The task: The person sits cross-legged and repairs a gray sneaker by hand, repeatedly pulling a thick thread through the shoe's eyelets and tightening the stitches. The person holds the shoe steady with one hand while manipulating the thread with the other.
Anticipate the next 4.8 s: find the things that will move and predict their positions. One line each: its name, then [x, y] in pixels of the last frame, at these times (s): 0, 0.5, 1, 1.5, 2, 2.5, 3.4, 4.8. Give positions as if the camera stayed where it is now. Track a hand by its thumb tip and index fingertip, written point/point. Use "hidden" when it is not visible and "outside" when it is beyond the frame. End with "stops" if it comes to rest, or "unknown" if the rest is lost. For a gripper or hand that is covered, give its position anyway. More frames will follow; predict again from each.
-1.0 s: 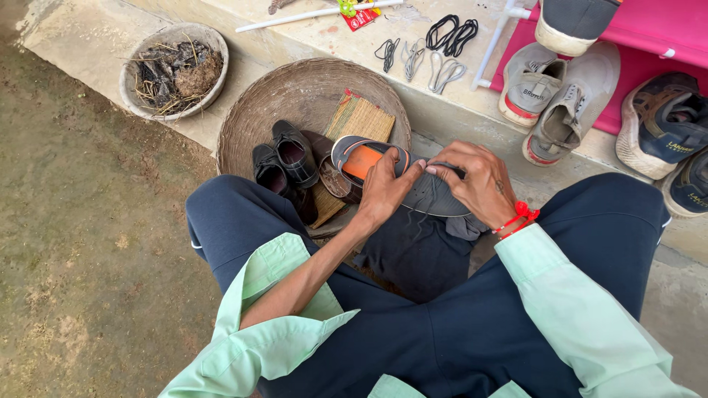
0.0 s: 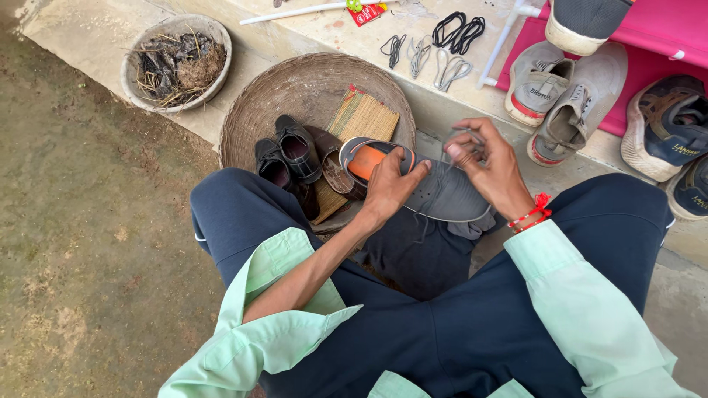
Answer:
gray sneaker with orange insole: [416, 179] [411, 175] [416, 178] [404, 166] [407, 168] [415, 163] [415, 172] [423, 113]
gray shoelace: [441, 171] [440, 176] [451, 165] [429, 163] [428, 174] [444, 156] [443, 167] [467, 97]
left hand: [429, 163]/[409, 167] [428, 163]/[407, 169] [431, 159]/[418, 164] [416, 151]/[401, 159] [425, 160]/[406, 159] [430, 152]/[414, 156] [433, 163]/[416, 168] [439, 90]/[436, 92]
right hand: [451, 150]/[459, 126] [443, 165]/[446, 159] [490, 129]/[486, 135] [450, 159]/[448, 137] [440, 167]/[442, 163] [459, 141]/[462, 143] [452, 153]/[450, 145] [461, 75]/[468, 69]

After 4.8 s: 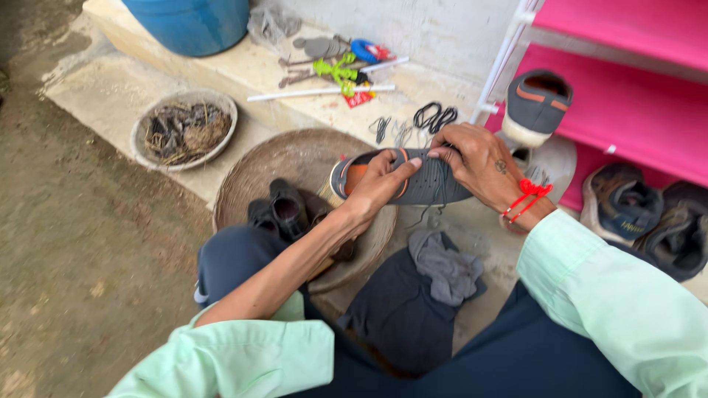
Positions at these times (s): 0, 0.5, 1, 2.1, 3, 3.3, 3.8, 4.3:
gray sneaker with orange insole: [403, 178] [398, 171] [385, 162] [389, 169] [402, 179] [395, 176] [399, 179] [402, 181]
gray shoelace: [438, 169] [422, 156] [412, 153] [414, 157] [442, 140] [420, 162] [434, 151] [436, 147]
left hand: [416, 161]/[414, 161] [395, 143]/[408, 151] [392, 141]/[400, 149] [402, 151]/[409, 161] [407, 158]/[401, 169] [406, 159]/[408, 170] [404, 158]/[398, 169] [409, 158]/[409, 167]
right hand: [434, 152]/[439, 148] [422, 144]/[427, 137] [419, 146]/[422, 138] [420, 159]/[420, 150] [439, 129]/[441, 126] [421, 169]/[423, 159] [433, 142]/[432, 146] [441, 132]/[437, 136]

